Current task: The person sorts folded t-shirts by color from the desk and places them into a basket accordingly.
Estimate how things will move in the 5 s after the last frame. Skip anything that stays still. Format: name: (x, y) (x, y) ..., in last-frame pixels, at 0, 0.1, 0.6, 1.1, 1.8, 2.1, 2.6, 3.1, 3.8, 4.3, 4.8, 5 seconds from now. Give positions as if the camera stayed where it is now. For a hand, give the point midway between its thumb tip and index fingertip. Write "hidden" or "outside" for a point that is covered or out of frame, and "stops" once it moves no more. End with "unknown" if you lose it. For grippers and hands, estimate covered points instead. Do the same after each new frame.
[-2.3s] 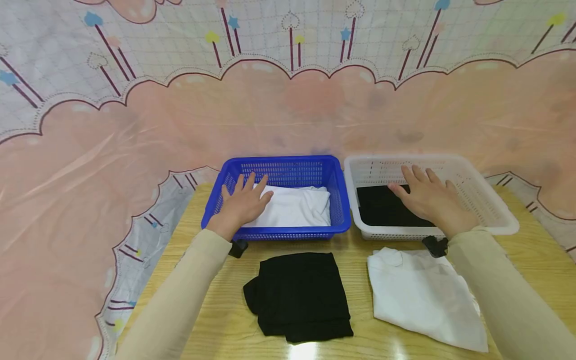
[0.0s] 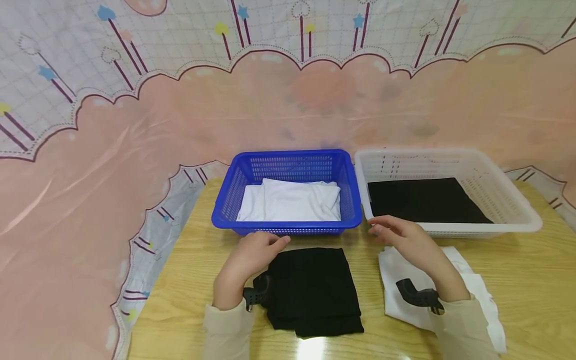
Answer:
folded black t-shirt: (312, 291) (312, 291) (312, 291) (312, 291) (312, 291) (314, 292) (317, 292) (320, 284) (316, 277) (319, 276) (318, 277) (324, 274)
left hand: (279, 248) (278, 249) (290, 247) (281, 244) (288, 255) (289, 256) (297, 258) (294, 251) (288, 247) (299, 245) stops
right hand: (366, 225) (363, 229) (345, 247) (340, 250) (333, 263) (335, 261) (332, 266) (329, 263) (334, 254) (322, 264) (321, 258) (329, 250)

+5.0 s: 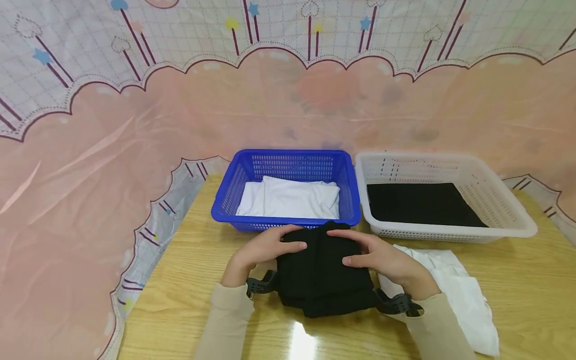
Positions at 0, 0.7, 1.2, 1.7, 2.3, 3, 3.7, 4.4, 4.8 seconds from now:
folded black t-shirt: (324, 270) (333, 249) (335, 240) (334, 236) (326, 217) (341, 195) (338, 182) (354, 179) (370, 186)
left hand: (300, 237) (294, 227) (296, 224) (295, 217) (277, 192) (282, 178) (285, 174) (312, 171) (330, 178)
right hand: (330, 246) (345, 221) (353, 219) (356, 212) (361, 211) (380, 191) (374, 185) (386, 182) (397, 185)

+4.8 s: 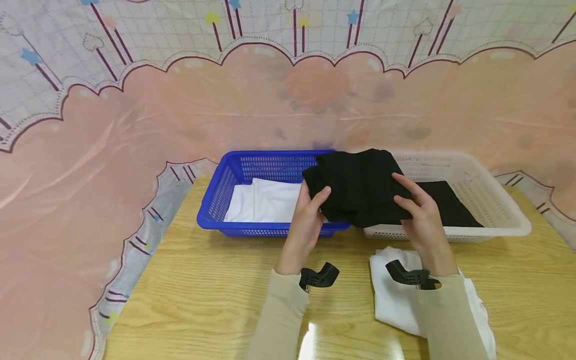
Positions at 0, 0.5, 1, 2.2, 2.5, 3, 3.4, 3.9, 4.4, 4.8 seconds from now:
folded black t-shirt: (359, 187) (363, 198) (366, 195) (375, 192) (378, 187) (395, 185) (400, 186) (398, 189) (398, 193) (401, 194)
left hand: (317, 178) (323, 186) (341, 197) (342, 186) (341, 183) (366, 188) (371, 196) (371, 201) (374, 206) (375, 208)
right hand: (388, 186) (379, 200) (379, 198) (389, 187) (397, 183) (416, 182) (424, 183) (420, 186) (422, 190) (420, 198)

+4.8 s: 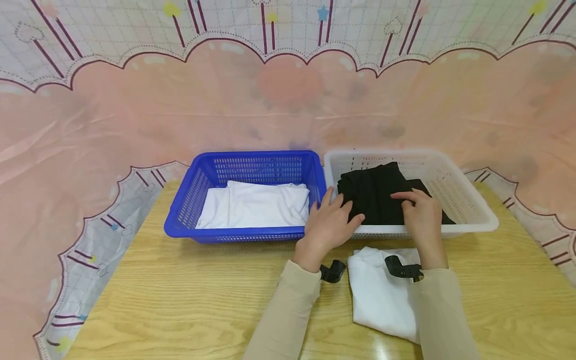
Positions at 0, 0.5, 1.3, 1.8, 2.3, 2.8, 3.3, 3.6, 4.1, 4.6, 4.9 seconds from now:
folded black t-shirt: (376, 194) (375, 194) (373, 200) (374, 203) (369, 205) stops
folded white t-shirt: (396, 295) (396, 295) (396, 295) (396, 295) (396, 295) (396, 295) (396, 295) (396, 295) (367, 303) (354, 303) (349, 302)
left hand: (351, 209) (349, 208) (349, 212) (351, 217) (356, 211) (357, 234) (329, 263) (313, 267) (314, 265) (314, 265) (318, 272)
right hand: (395, 198) (398, 197) (400, 197) (395, 193) (409, 189) (414, 225) (428, 262) (430, 272) (397, 279) (383, 276) (380, 274)

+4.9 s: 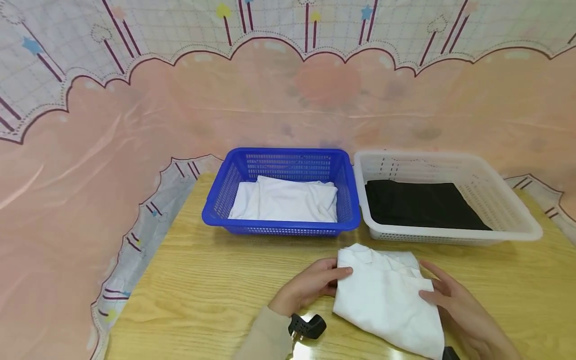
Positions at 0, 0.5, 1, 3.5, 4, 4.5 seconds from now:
folded white t-shirt: (387, 296) (380, 291) (375, 287) (357, 249) (350, 234) (341, 216)
left hand: (349, 268) (347, 265) (342, 260) (323, 228) (313, 213) (297, 190)
right hand: (412, 275) (406, 278) (404, 275) (392, 250) (384, 218) (376, 205)

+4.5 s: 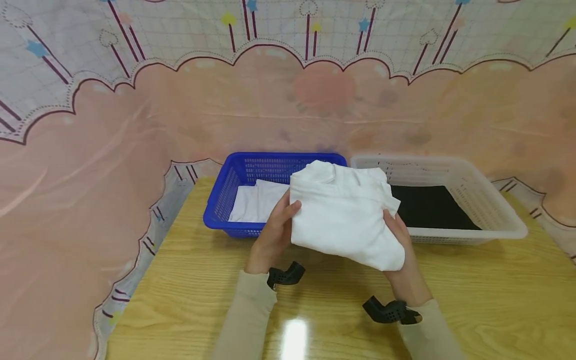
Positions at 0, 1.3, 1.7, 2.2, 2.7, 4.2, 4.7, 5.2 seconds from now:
folded white t-shirt: (346, 213) (296, 179) (292, 183) (286, 187) (283, 187) (284, 189) (282, 191) (279, 194)
left hand: (298, 190) (251, 175) (252, 178) (243, 187) (247, 187) (251, 189) stops
right hand: (375, 205) (329, 174) (321, 178) (319, 181) (302, 187) (309, 195) (300, 195) (296, 198)

